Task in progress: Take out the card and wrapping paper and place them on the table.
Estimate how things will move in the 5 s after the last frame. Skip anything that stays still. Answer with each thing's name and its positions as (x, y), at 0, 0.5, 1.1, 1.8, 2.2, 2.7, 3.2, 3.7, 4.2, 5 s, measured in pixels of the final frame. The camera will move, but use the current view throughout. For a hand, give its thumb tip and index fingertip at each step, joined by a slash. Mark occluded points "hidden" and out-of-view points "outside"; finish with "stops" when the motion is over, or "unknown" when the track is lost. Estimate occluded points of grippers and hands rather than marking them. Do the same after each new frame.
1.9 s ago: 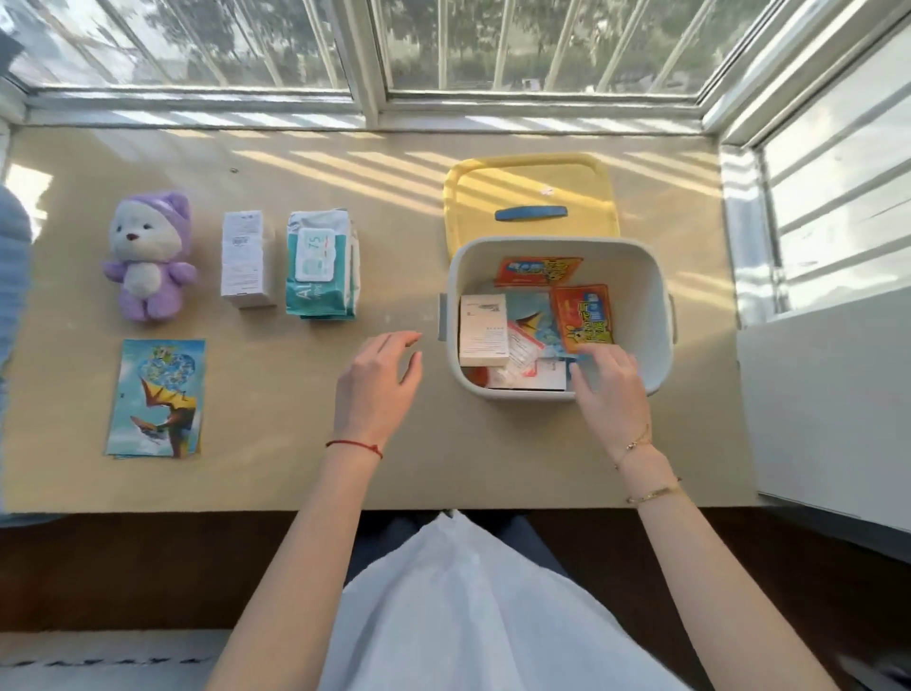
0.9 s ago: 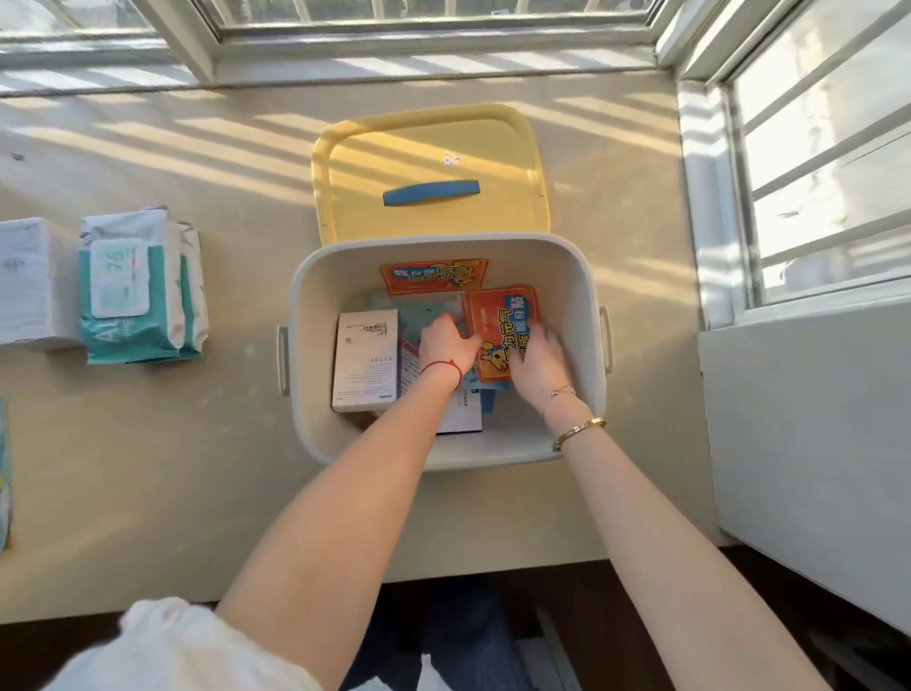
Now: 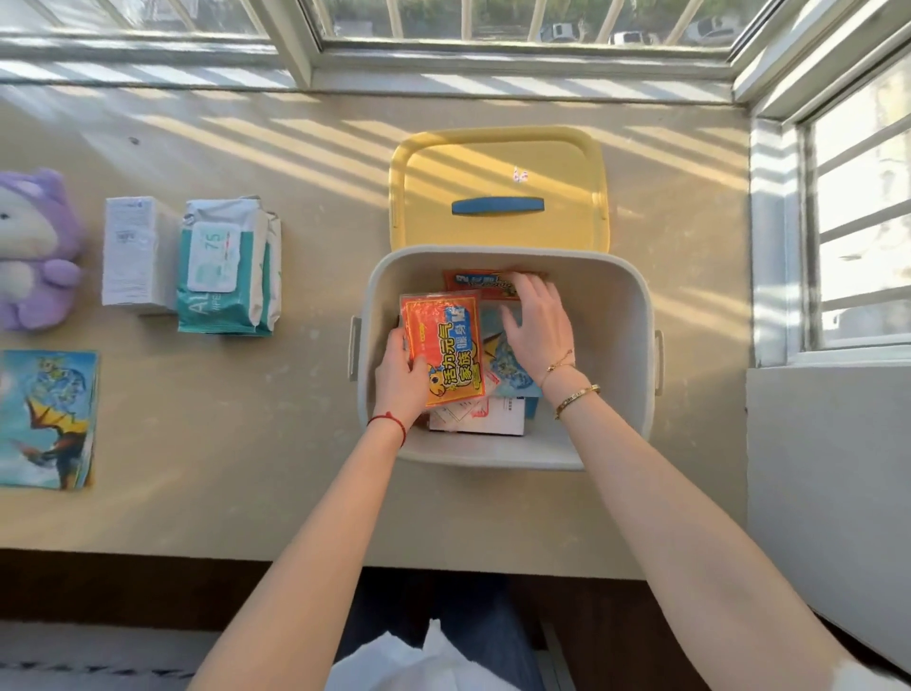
orange heat patch packet: (443, 346) (439, 346) (434, 344) (255, 436) hidden hidden hidden hidden hidden hidden
orange heat patch packet: (491, 284) (493, 284) (519, 308) (326, 414) (163, 423) (152, 410) (140, 410) stops
left hand: (421, 352)/(420, 330) (415, 348)/(416, 327) (404, 348)/(404, 317) (247, 418)/(268, 405) (111, 433)/(109, 422) (110, 417)/(111, 405) (84, 413)/(88, 389) (8, 409)/(9, 387) (274, 390)/(275, 358) (440, 364)/(438, 342)
right hand: (506, 304)/(509, 276) (515, 305)/(517, 292) (544, 310)/(546, 301) (328, 411)/(349, 396) (161, 425)/(181, 415) (152, 413)/(170, 405) (145, 404)/(165, 400) (195, 419)/(200, 393) (485, 403)/(495, 378) (542, 358)/(554, 355)

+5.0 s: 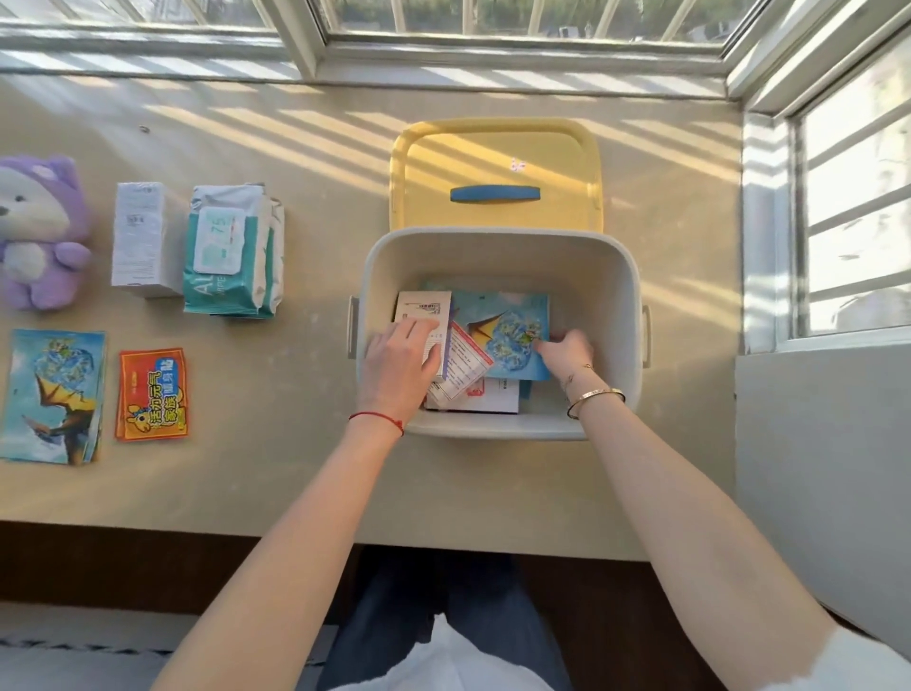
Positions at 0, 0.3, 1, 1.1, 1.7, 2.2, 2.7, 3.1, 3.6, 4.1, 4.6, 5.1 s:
blue pterosaur card: (497, 335) (513, 316) (512, 331) (482, 332) (187, 377) (8, 395) (51, 390) stops
heat patch packet with white printed back: (461, 362) (461, 362) (461, 362) (461, 362) (461, 362) (461, 362) (461, 362) (461, 362) (461, 362) (461, 362) (467, 352) (477, 335)
left hand: (435, 344)/(434, 322) (458, 347)/(450, 346) (463, 353)/(444, 334) (430, 353)/(414, 332) (111, 392)/(101, 367) outside outside outside outside (266, 379)/(268, 345) (379, 354)/(383, 328) (394, 354)/(395, 330)
right hand: (536, 342)/(548, 340) (562, 326)/(567, 317) (555, 392)/(580, 353) (553, 378)/(564, 348) (227, 394)/(228, 387) (23, 408)/(36, 407) (53, 399)/(70, 397) (46, 390)/(65, 379) (147, 412)/(157, 384) (458, 391)/(469, 367) (476, 330)/(491, 315) (499, 334)/(494, 320)

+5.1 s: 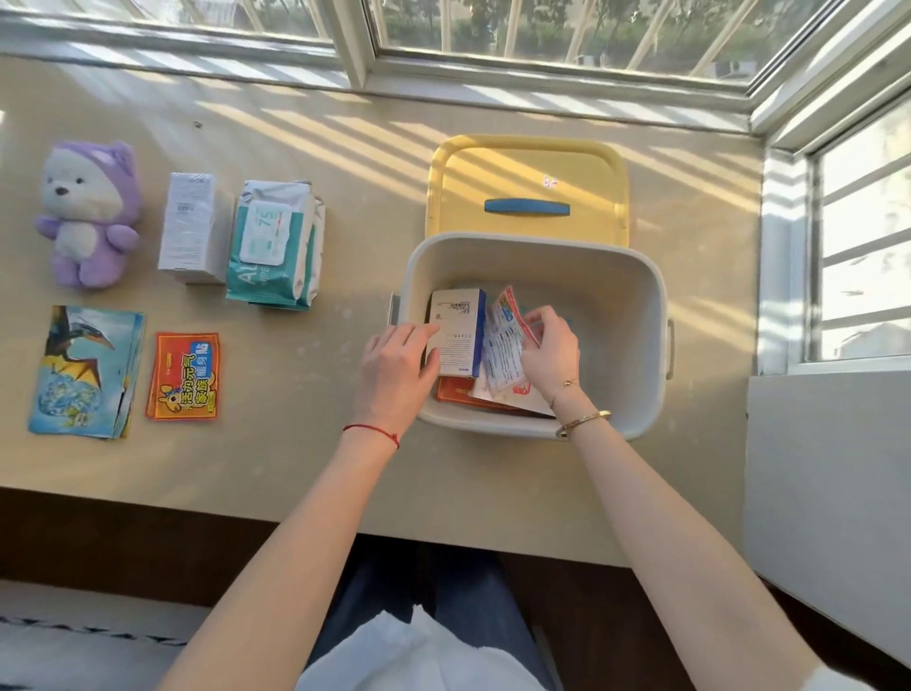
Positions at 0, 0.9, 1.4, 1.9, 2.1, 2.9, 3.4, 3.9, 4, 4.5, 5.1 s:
heat patch packet with white printed back: (507, 339) (285, 343) (162, 348) (180, 366) stops
white and blue medicine box: (457, 331) (457, 331) (457, 331) (457, 331) (457, 331) (457, 331) (457, 331) (459, 321) (458, 320) (456, 320) (434, 319)
white and blue medicine box: (518, 393) (518, 393) (518, 393) (518, 393) (518, 393) (518, 393) (518, 393) (519, 382) (519, 383) (519, 382) (498, 314)
left hand: (433, 350)/(434, 327) (235, 360)/(223, 335) (104, 360)/(105, 341) (126, 374)/(128, 357) (133, 376)/(133, 360) (132, 350)/(139, 327) (382, 357)/(386, 333) (482, 349)/(463, 316) (484, 358)/(459, 320) (475, 365)/(459, 303) (433, 339)/(429, 306)
right hand: (528, 339)/(525, 325) (307, 351)/(320, 338) (178, 350)/(183, 352) (195, 368)/(200, 366) (202, 370)/(210, 371) (311, 377)/(321, 356) (538, 384)/(545, 368) (548, 361)/(553, 342) (544, 364)/(550, 342) (542, 378)/(553, 357) (513, 335)/(530, 308)

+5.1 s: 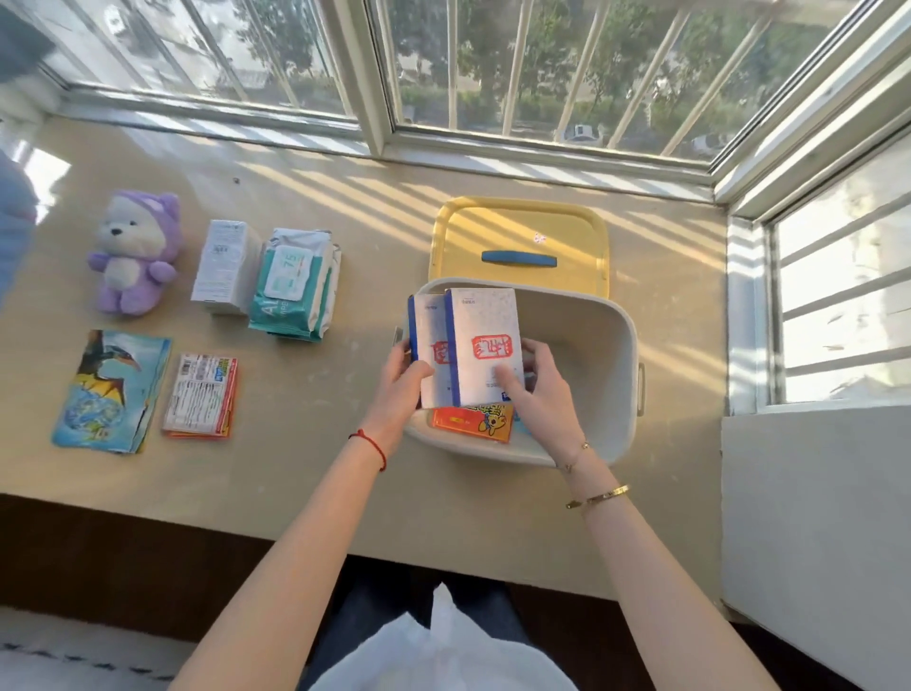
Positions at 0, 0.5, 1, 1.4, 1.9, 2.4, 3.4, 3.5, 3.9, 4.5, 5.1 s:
white and blue medicine box: (431, 350) (263, 364) (225, 376) hidden hidden hidden (298, 393) stops
white and blue medicine box: (485, 346) (307, 359) (253, 380) (259, 388) stops
orange heat patch packet: (474, 420) (474, 420) (474, 420) (474, 420) (474, 420) (474, 420) (483, 412) (483, 411) (486, 384) (293, 357) (153, 386)
left hand: (429, 367)/(427, 338) (278, 369)/(268, 351) (231, 387)/(233, 368) (237, 393)/(245, 387) (208, 383)/(212, 361) (340, 383)/(351, 359) (478, 396)/(476, 374) (475, 382)/(476, 375) (473, 363)/(473, 362) (247, 348)/(253, 337) (110, 379)/(117, 371)
right hand: (497, 364)/(513, 342) (305, 377)/(335, 352) (248, 394)/(278, 376) (257, 402)/(283, 385) (283, 400)/(298, 382) (466, 417)/(474, 401) (558, 385)/(560, 371) (555, 385)/(557, 372) (551, 380)/(553, 365) (445, 360)/(448, 342) (243, 388)/(248, 370)

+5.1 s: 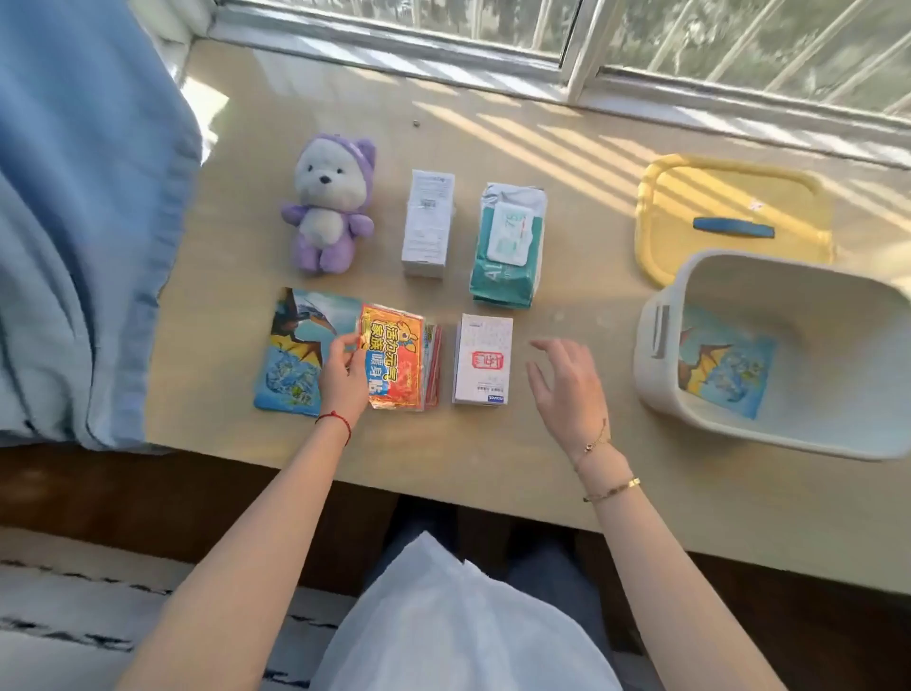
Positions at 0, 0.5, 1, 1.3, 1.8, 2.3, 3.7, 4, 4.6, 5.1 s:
blue pterosaur card: (723, 365) (723, 365) (723, 365) (723, 365) (723, 365) (716, 362) (809, 344) (740, 346) (385, 332) (304, 341)
left hand: (361, 349)/(360, 339) (380, 359)/(376, 345) (404, 350)/(402, 333) (518, 354)/(522, 333) (723, 367)/(738, 345) (720, 364)/(721, 348) (775, 358)/(758, 363) (701, 365)/(694, 362) (335, 352)/(324, 325) (260, 348)/(257, 327)
right hand: (534, 367)/(537, 348) (500, 366)/(504, 351) (555, 379)/(560, 360) (673, 396)/(678, 376) (818, 372)/(819, 354) (750, 347)/(752, 328) (864, 361)/(863, 355) (806, 370)/(807, 362) (428, 352)/(437, 347) (335, 352)/(344, 352)

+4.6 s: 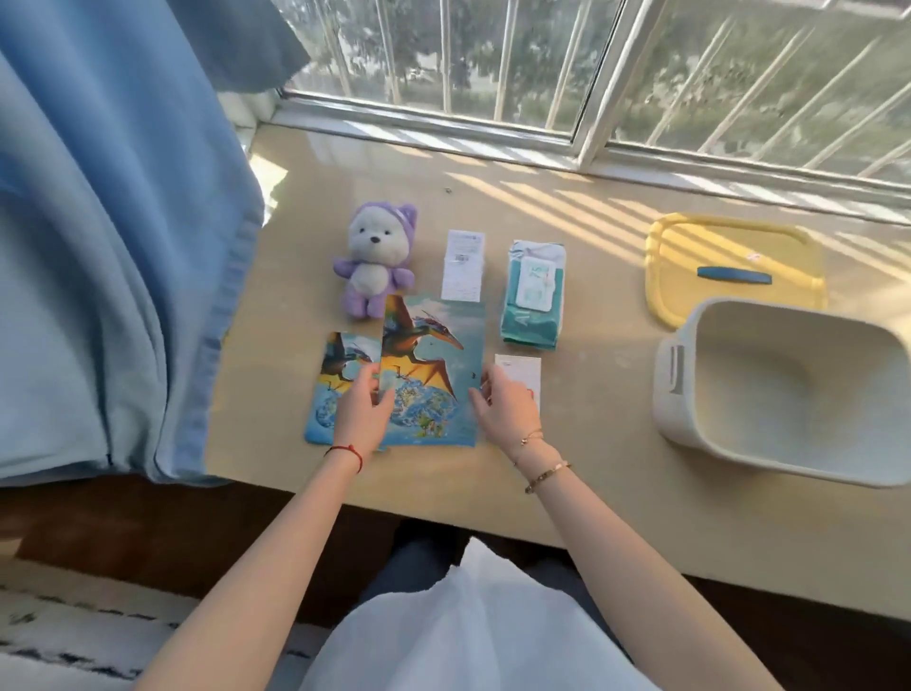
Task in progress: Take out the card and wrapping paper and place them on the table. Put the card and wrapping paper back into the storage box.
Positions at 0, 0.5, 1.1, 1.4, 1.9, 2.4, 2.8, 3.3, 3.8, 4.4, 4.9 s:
white and blue medicine box: (522, 379) (522, 379) (522, 379) (522, 379) (522, 379) (522, 379) (522, 379) (512, 396) (561, 362) (794, 364) (712, 372)
blue pterosaur card: (431, 370) (353, 381) (353, 389) stops
left hand: (390, 389)/(379, 365) (314, 386)/(311, 367) (300, 383)/(296, 363) (272, 359)/(273, 337) (282, 411)/(287, 385) (413, 414)/(414, 391) (490, 394)/(477, 374) (502, 406)/(489, 400) (545, 373)/(539, 357) (770, 376)/(766, 363) (694, 383)/(684, 384)
right hand: (472, 388)/(478, 383) (381, 389)/(388, 389) (394, 380)/(400, 378) (422, 363)/(428, 344) (492, 425)/(501, 399) (561, 436)/(572, 417) (567, 403)/(576, 391) (522, 401)/(532, 392) (570, 370)/(579, 357) (803, 375)/(800, 363) (717, 376)/(717, 378)

